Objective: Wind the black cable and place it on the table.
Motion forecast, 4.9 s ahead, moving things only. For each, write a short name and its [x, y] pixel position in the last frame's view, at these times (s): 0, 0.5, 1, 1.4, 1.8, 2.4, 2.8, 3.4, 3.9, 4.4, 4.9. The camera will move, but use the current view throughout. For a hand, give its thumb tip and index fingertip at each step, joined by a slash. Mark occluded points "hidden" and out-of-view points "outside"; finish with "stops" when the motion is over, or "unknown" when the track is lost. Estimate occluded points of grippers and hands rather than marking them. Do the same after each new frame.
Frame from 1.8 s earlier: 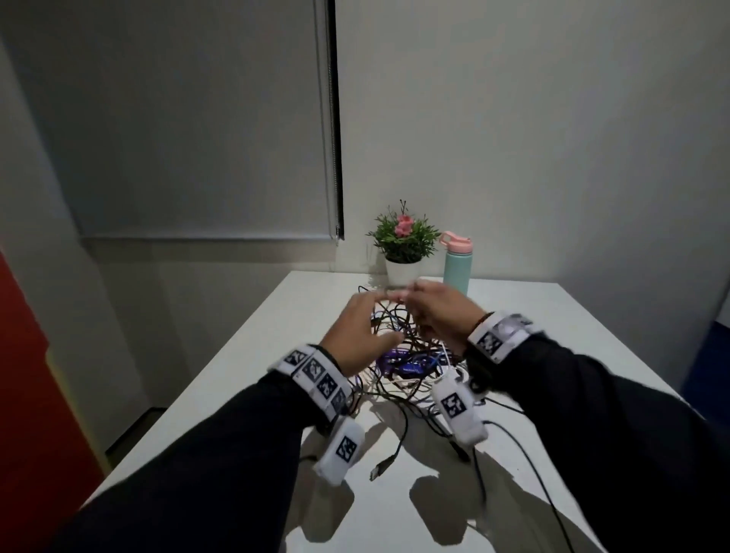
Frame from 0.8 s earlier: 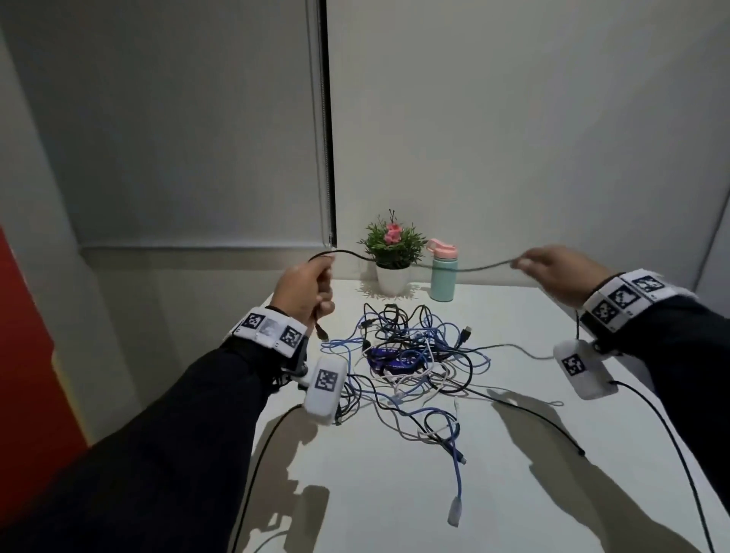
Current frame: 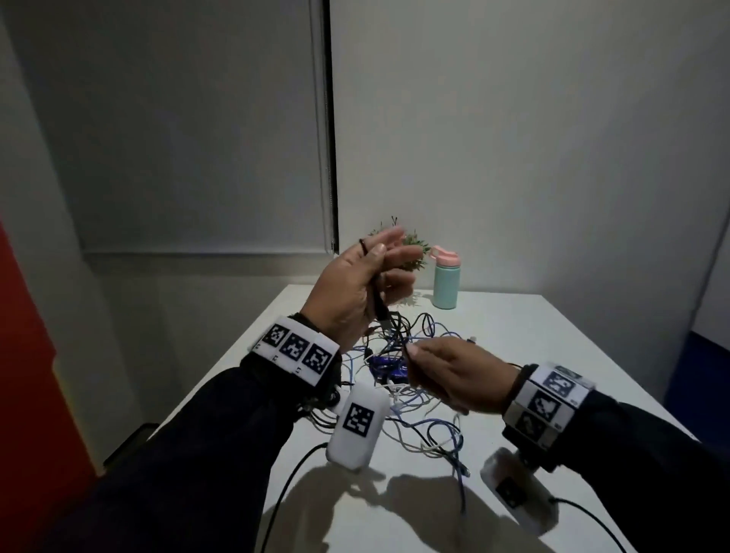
thin black cable: [382, 308] [381, 302] [403, 304] [386, 307] [356, 271] [378, 300] [389, 303] [352, 269] [405, 330] [403, 321] [420, 330]
left hand: [383, 247]/[407, 235] [405, 236]/[442, 259] [418, 284]/[438, 316] [384, 269]/[396, 275] [358, 220]/[364, 209] [389, 243]/[421, 247] [387, 266]/[401, 313] [366, 260]/[380, 263] [400, 260]/[379, 321] [384, 299]/[395, 318] [423, 309]/[418, 322]
right hand: [404, 344]/[419, 382] [417, 284]/[424, 305] [419, 278]/[420, 293] [408, 293]/[416, 312] [387, 389]/[401, 400] [409, 323]/[409, 335] [412, 290]/[424, 302] [387, 316]/[397, 331] [402, 300]/[385, 295] [417, 296]/[422, 308] [416, 312]/[420, 323]

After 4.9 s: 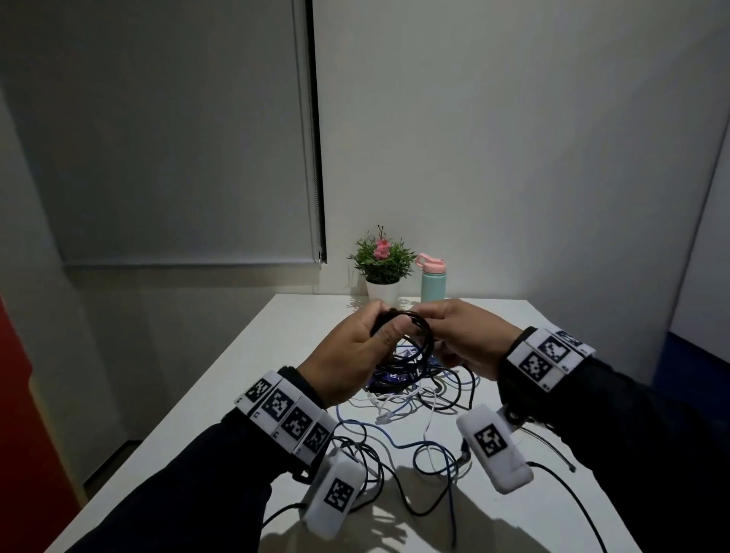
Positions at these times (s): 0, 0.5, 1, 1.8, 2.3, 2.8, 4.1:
thin black cable: [403, 340] [386, 330] [391, 332] [408, 362] [402, 348] [388, 325] [396, 337]
left hand: [405, 319]/[400, 331] [377, 296]/[375, 326] [382, 310]/[387, 332] [398, 357]/[405, 361] [406, 330]/[407, 321] [387, 315]/[395, 331] [401, 324]/[393, 324]
right hand: [399, 322]/[403, 332] [412, 301]/[410, 300] [395, 346]/[399, 358] [417, 303]/[440, 315] [401, 333]/[411, 363] [393, 335]/[399, 337] [405, 322]/[404, 338]

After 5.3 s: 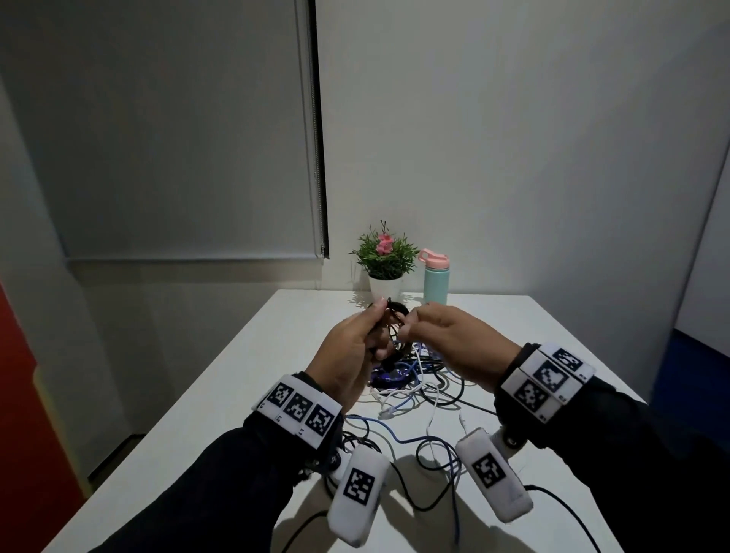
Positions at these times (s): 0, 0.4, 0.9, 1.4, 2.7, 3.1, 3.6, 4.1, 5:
thin black cable: [395, 328] [391, 327] [403, 329] [402, 342] [489, 381] stops
thick black cable: hidden hidden hidden hidden hidden [424, 362] [408, 257] [434, 222] [444, 215]
left hand: [383, 299]/[401, 319] [372, 296]/[381, 317] [379, 295]/[387, 316] [388, 314]/[400, 327] [378, 420]/[371, 416] [384, 407]/[379, 395] [413, 336]/[405, 309] [358, 302]/[365, 314] [388, 324]/[389, 333]
right hand: [400, 328]/[408, 343] [416, 316]/[426, 333] [421, 336]/[399, 328] [410, 340]/[409, 324] [507, 366]/[505, 357] [433, 360]/[435, 363] [428, 254]/[417, 258] [472, 228]/[461, 236] [472, 229]/[467, 230]

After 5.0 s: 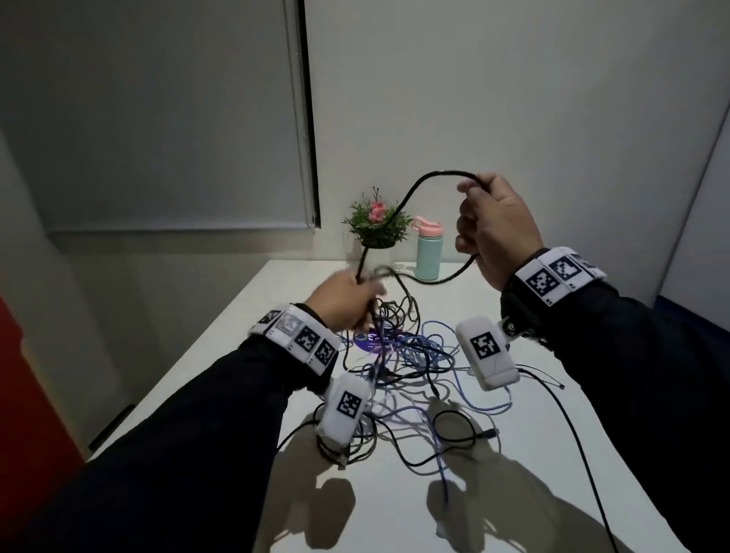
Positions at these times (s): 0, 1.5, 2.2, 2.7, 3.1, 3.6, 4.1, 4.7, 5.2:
thick black cable: [439, 174] [398, 215] [403, 238] [404, 296] [429, 232] [370, 249] [387, 254] [343, 232] [390, 248]
left hand: [382, 288]/[383, 297] [358, 254]/[364, 264] [344, 301]/[345, 286] [318, 289]/[347, 300] [345, 282]/[349, 301] [363, 192]/[373, 160] [369, 250]/[383, 279] [324, 169]/[346, 158] [383, 236]/[393, 274]
right hand: [468, 189]/[463, 189] [489, 208]/[477, 219] [495, 239]/[499, 250] [475, 261]/[467, 263] [426, 218]/[407, 242] [362, 325]/[378, 334] [397, 254]/[390, 256] [353, 311]/[365, 301] [392, 241]/[408, 231]

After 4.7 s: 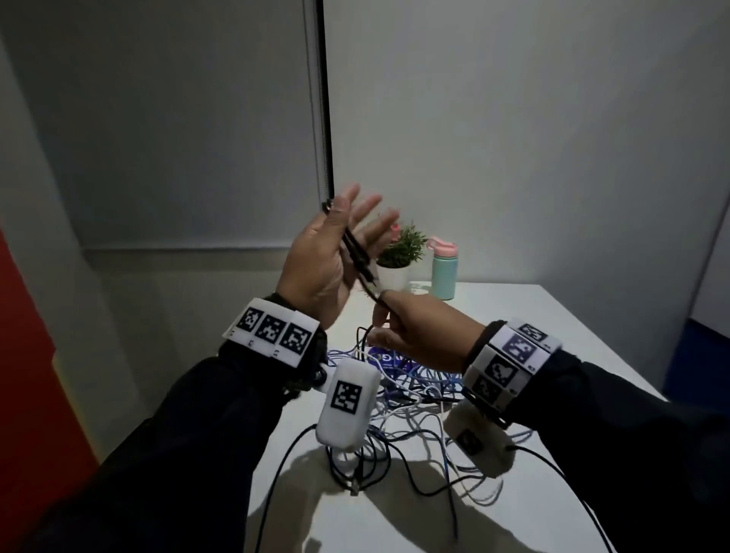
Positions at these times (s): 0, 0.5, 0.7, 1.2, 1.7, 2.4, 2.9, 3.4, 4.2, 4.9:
thick black cable: [358, 257] [404, 273] [393, 268] [331, 254] [393, 305] [401, 326] [413, 334] [389, 322] [396, 319] [400, 329]
left hand: [341, 198]/[362, 186] [397, 261]/[407, 299] [374, 236]/[377, 257] [298, 212]/[321, 222] [389, 275]/[384, 316] [383, 288]/[410, 300] [403, 290]/[395, 310] [377, 297]/[376, 304] [392, 307]/[393, 321] [398, 311]/[396, 317]
right hand: [367, 334]/[379, 324] [406, 266]/[422, 256] [412, 260]/[416, 269] [390, 322]/[388, 327] [391, 313]/[390, 277] [407, 297]/[413, 303] [415, 304]/[419, 314] [459, 262]/[453, 267] [397, 326]/[405, 350] [412, 294]/[413, 320]

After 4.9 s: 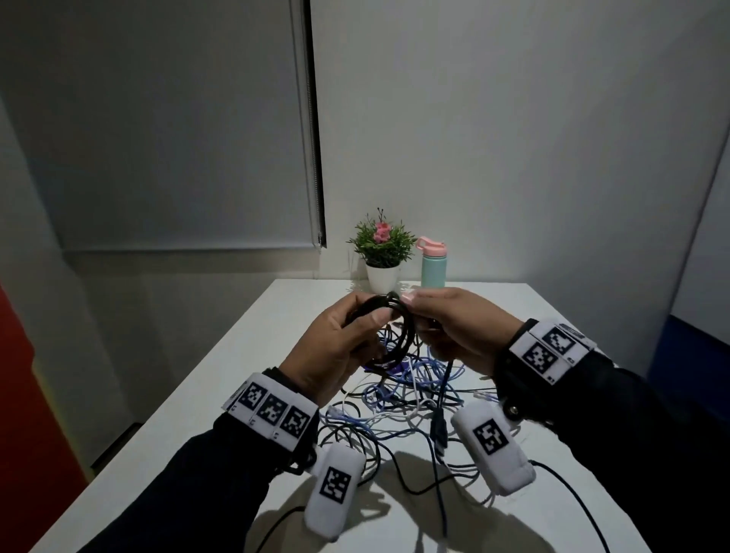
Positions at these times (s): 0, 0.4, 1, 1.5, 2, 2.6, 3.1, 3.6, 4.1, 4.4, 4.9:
thick black cable: [388, 328] [394, 336] [390, 322] [397, 326] [384, 325] [395, 330] [410, 344] [403, 329] [407, 336] [414, 360] [412, 335]
left hand: [385, 310]/[384, 317] [391, 321]/[399, 308] [372, 303]/[394, 294] [396, 274]/[384, 295] [376, 270]/[381, 292] [394, 276]/[396, 304] [395, 311]/[406, 324] [392, 306]/[393, 321] [389, 315]/[395, 323] [408, 357]/[412, 351] [401, 312]/[417, 306]
right hand: [399, 294]/[400, 319] [396, 288]/[408, 325] [403, 309]/[401, 314] [399, 290]/[399, 297] [395, 318]/[383, 317] [403, 327]/[392, 322] [411, 328]/[415, 302] [411, 306]/[417, 324] [422, 293]/[425, 312] [403, 318]/[412, 335] [426, 319]/[422, 324]

